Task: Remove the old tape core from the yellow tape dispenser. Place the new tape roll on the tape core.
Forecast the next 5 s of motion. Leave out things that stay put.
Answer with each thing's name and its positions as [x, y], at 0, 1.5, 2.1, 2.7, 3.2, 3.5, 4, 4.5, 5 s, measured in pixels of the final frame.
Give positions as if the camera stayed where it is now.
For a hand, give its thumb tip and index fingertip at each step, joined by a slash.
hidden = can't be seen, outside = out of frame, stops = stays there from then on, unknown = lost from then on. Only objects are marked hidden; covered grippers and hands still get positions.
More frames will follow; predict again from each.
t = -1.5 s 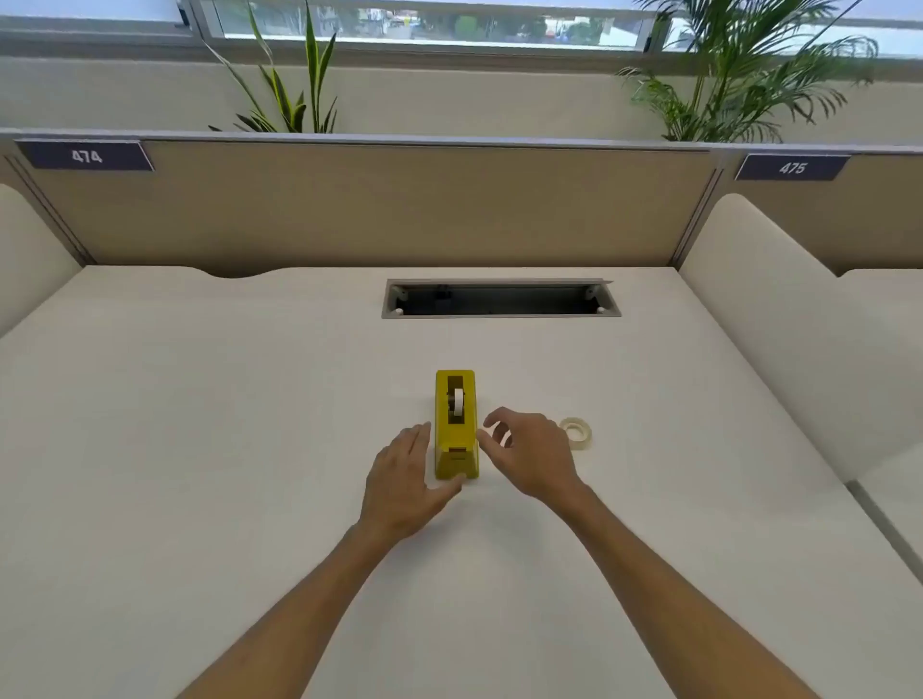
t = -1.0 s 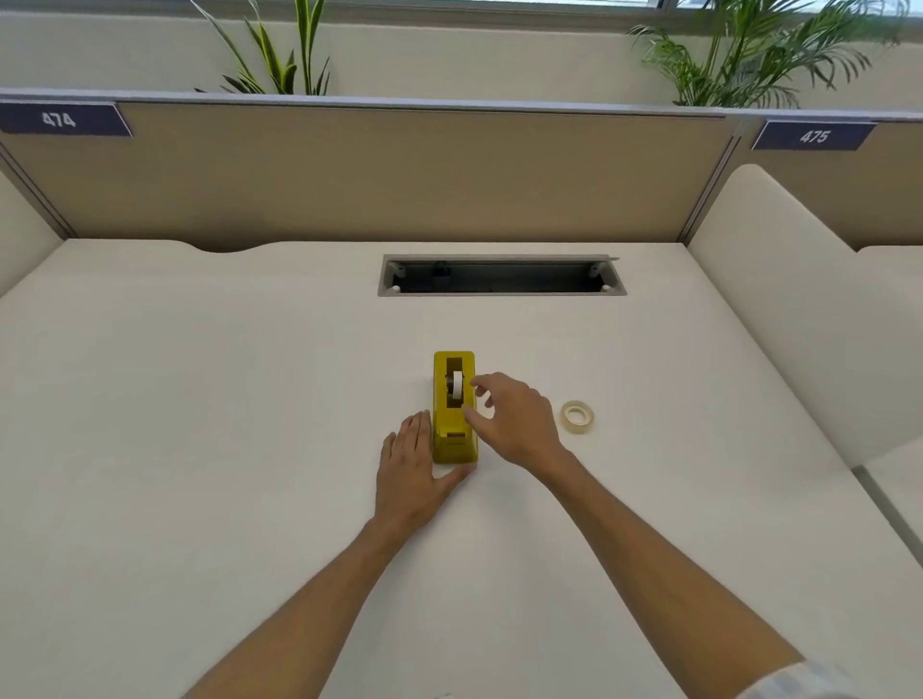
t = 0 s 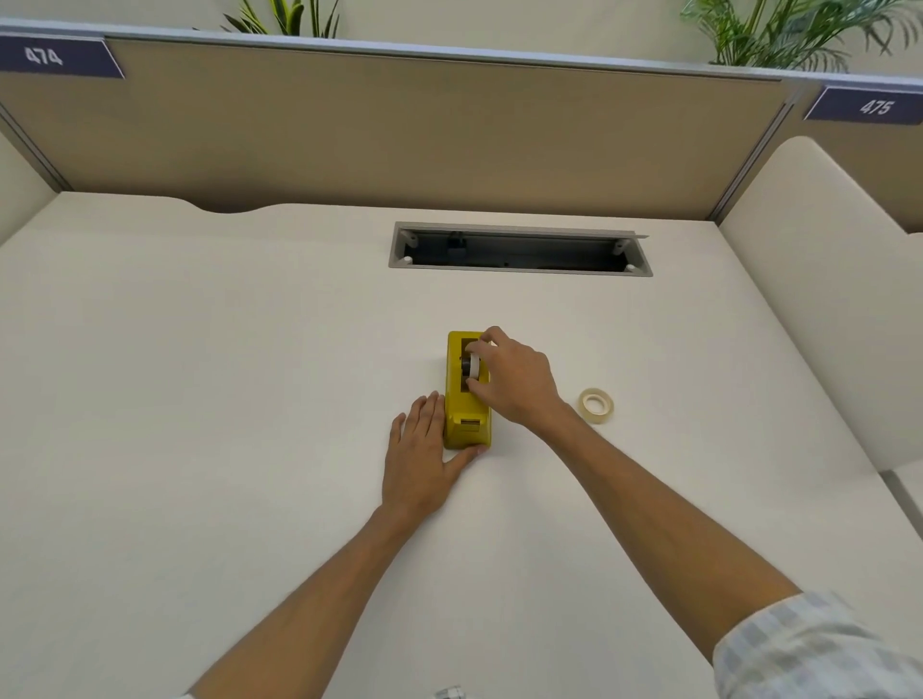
black tape core spindle: [467, 366] [468, 364] [472, 437] [485, 449] [482, 434] [485, 429] [484, 425] [485, 428] [484, 433]
white empty tape ring: [475, 366] [473, 365] [482, 447] [509, 475] [557, 420] [558, 404] stops
left hand: [480, 443]/[439, 394] [463, 446]/[438, 398] [459, 447]/[460, 416] [477, 454]/[481, 426] [474, 436]/[478, 416] [479, 436]/[481, 410] [479, 434]/[479, 407] [481, 437]/[481, 413] [479, 441]/[480, 417]
right hand: [465, 377]/[471, 348] [466, 376]/[467, 350] [471, 451]/[466, 414] [488, 470]/[495, 420] [532, 415]/[543, 390] [533, 408]/[549, 371] [533, 407]/[548, 374] [534, 403]/[553, 374] [584, 415]/[608, 390]

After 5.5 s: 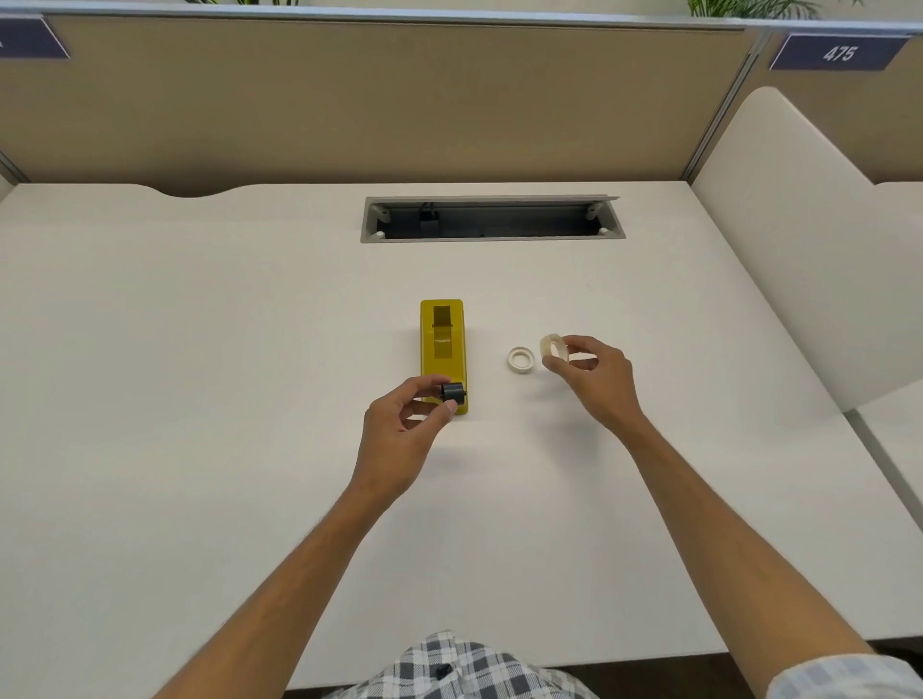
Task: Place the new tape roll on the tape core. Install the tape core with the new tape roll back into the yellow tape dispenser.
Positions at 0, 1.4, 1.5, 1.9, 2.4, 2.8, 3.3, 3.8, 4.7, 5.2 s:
black tape core spindle: [453, 392] [466, 395] [466, 395] [465, 388] [458, 386] [461, 384] [460, 381] [450, 348] hidden hidden
cream tape roll: [554, 350] [477, 399] [477, 399] [475, 390] [466, 387] [468, 386] [468, 381] [450, 346] [438, 319] [437, 318]
left hand: [450, 402]/[451, 379] [465, 410]/[466, 380] [464, 411]/[466, 381] [465, 408]/[465, 377] [458, 404]/[460, 373] [459, 404]/[459, 370] [463, 399]/[460, 369] [432, 391]/[419, 361] [402, 425]/[380, 388] [402, 425]/[380, 386]
right hand: [547, 357]/[558, 342] [480, 406]/[478, 367] [479, 408]/[480, 374] [464, 396]/[481, 379] [457, 394]/[468, 377] [453, 388]/[474, 379] [458, 385]/[473, 377] [449, 342]/[462, 350] [434, 325]/[448, 334] [434, 323]/[446, 336]

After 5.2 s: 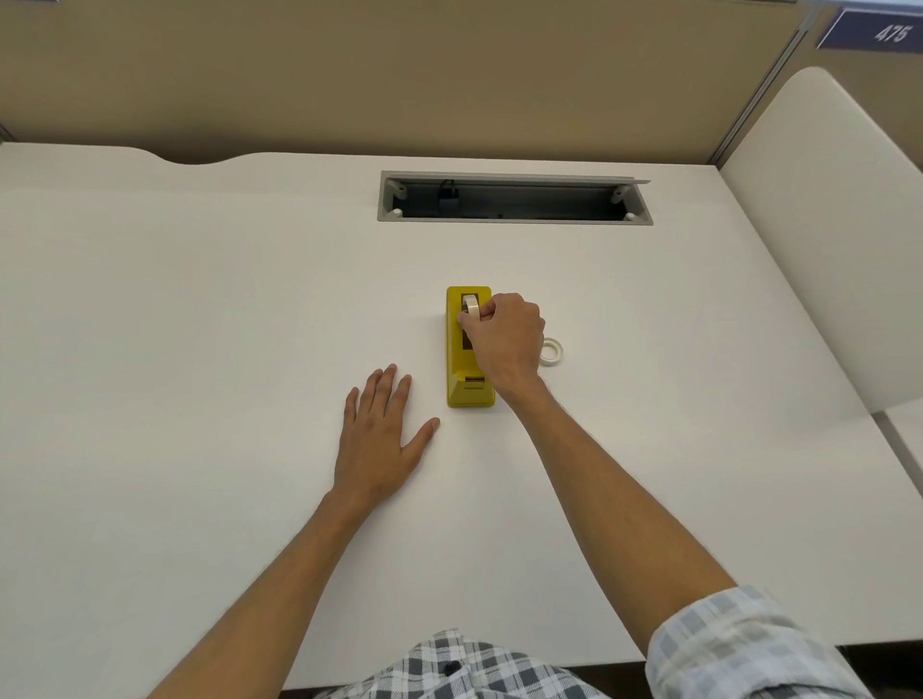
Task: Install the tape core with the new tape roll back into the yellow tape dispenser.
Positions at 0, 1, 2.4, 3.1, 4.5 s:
left hand: [429, 418]/[403, 375] [428, 418]/[402, 376] [406, 396]/[405, 371] [473, 328]/[465, 299] [473, 334]/[470, 305]

